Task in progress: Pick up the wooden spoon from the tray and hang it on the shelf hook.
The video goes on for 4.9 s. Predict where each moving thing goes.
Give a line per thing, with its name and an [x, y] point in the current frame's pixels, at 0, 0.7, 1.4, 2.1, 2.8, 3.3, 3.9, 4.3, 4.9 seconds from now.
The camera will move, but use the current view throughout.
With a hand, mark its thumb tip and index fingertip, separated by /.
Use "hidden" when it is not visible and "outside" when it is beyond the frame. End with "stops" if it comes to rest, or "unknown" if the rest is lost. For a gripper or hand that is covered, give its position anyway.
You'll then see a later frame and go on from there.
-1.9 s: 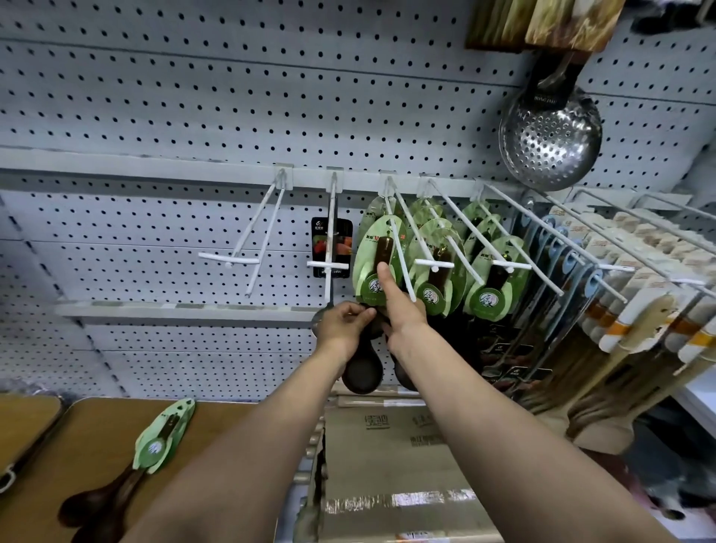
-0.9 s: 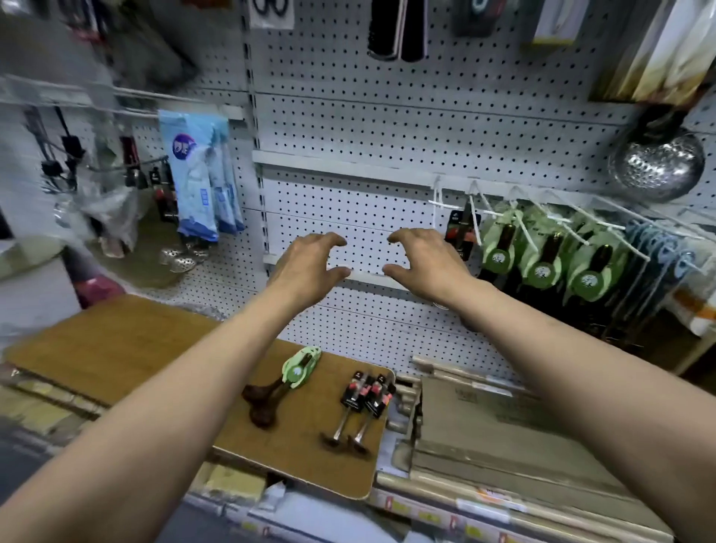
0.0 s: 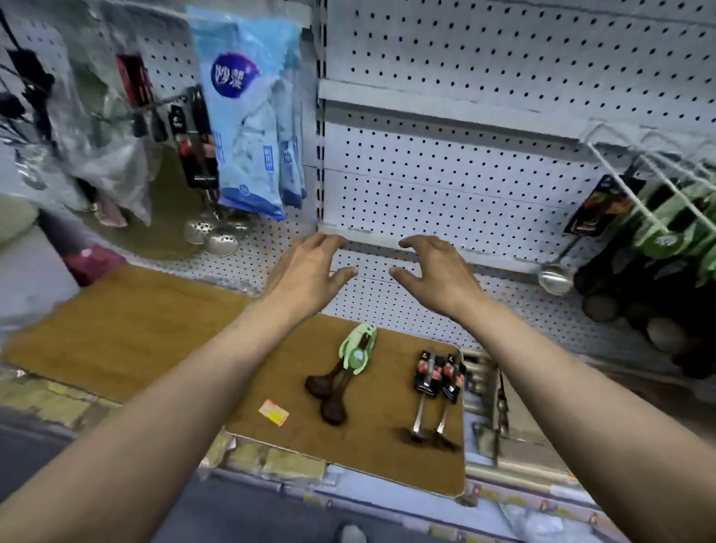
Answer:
wooden spoon with green card: [348, 374] [349, 371] [373, 375] [405, 374] [562, 421] outside outside outside [677, 288]
wooden spoon with green card: [339, 366] [339, 366] [345, 360] [348, 371] [474, 376] [622, 385] outside [701, 374] [690, 359]
left hand: [356, 268]/[343, 240] [341, 342]/[332, 336] [355, 342]/[340, 339] [363, 356]/[355, 354] [492, 356]/[481, 337] [648, 351]/[637, 329] outside outside/[705, 322] [711, 329]/[699, 315]
right hand: [392, 267]/[404, 241] [353, 348]/[369, 354] [375, 350]/[383, 345] [407, 344]/[408, 341] [582, 376]/[583, 373] outside outside outside [696, 260]/[682, 258]

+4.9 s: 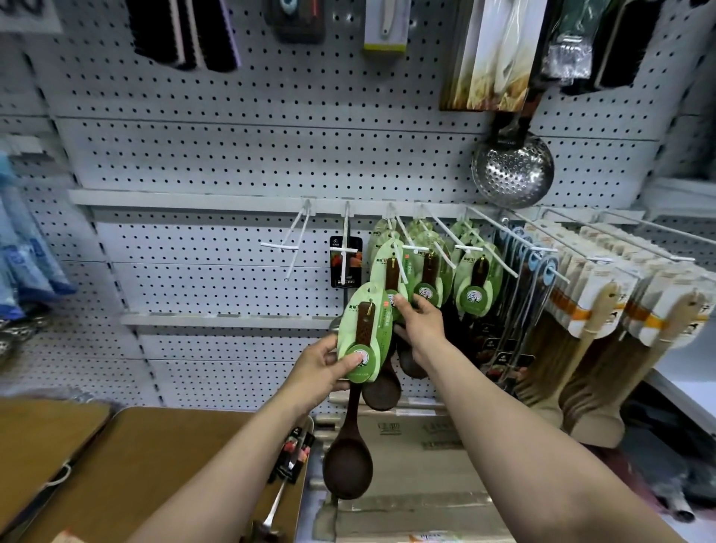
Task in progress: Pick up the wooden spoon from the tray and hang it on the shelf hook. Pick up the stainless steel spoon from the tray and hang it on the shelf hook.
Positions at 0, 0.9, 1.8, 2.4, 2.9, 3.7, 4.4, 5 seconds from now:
wooden spoon with green card: [357, 385] [391, 387] [391, 338] [390, 325] stops
left hand: [362, 354]/[362, 343] [393, 367]/[390, 358] [392, 320]/[388, 314] [390, 316]/[384, 309] [352, 317]/[337, 306] [14, 375]/[25, 315] [158, 386]/[159, 362] [242, 450]/[237, 443]
right hand: [394, 295]/[402, 295] [398, 320]/[398, 313] [390, 282]/[406, 288] [391, 283]/[406, 289] [389, 302]/[413, 305] [80, 370]/[131, 311] [198, 391]/[223, 367] [279, 453]/[295, 456]

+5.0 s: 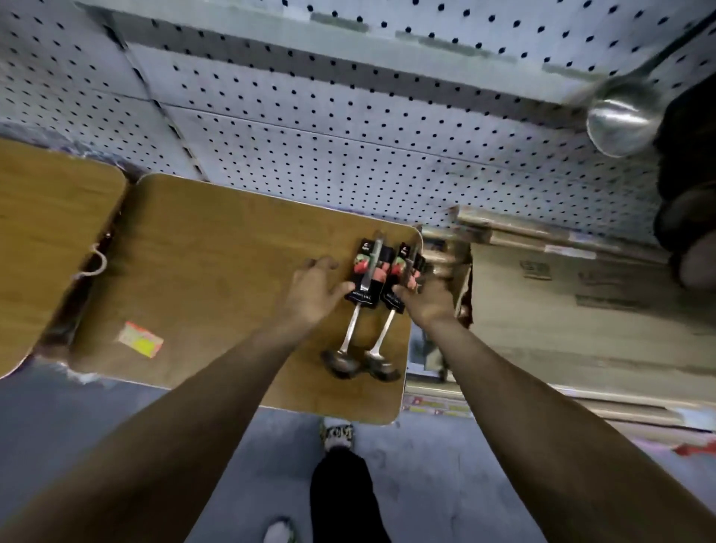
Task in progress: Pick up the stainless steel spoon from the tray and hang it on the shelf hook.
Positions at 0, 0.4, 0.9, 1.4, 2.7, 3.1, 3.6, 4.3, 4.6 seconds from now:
steel ladle with black card: [394, 308] [395, 305] [421, 309] [438, 329] outside outside outside outside outside
steel ladle with black card: [360, 303] [360, 303] [360, 303] [369, 304] outside hidden hidden outside outside
left hand: [351, 285]/[337, 268] [342, 294]/[327, 280] [353, 294]/[335, 283] [381, 288]/[363, 280] unknown
right hand: [394, 287]/[408, 288] [390, 285]/[414, 293] [425, 289]/[430, 289] [444, 303]/[438, 301] unknown

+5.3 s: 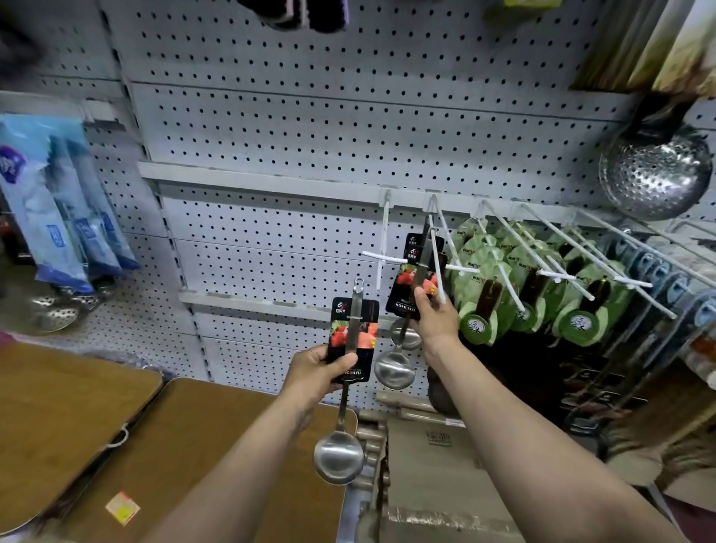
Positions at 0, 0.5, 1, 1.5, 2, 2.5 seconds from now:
steel ladle with black card: [412, 308] [417, 302] [410, 282] stops
steel ladle with black card: [348, 378] [363, 407] [423, 458] [429, 428] [421, 363] [415, 333]
left hand: [356, 358]/[355, 352] [373, 384]/[369, 376] [434, 428]/[429, 415] [437, 401]/[434, 392] [426, 344]/[425, 338] [421, 322]/[419, 316]
right hand: [413, 287]/[417, 284] [416, 314]/[427, 317] [435, 370]/[428, 372] [436, 345]/[431, 348] [429, 296]/[438, 317] [427, 282]/[426, 299]

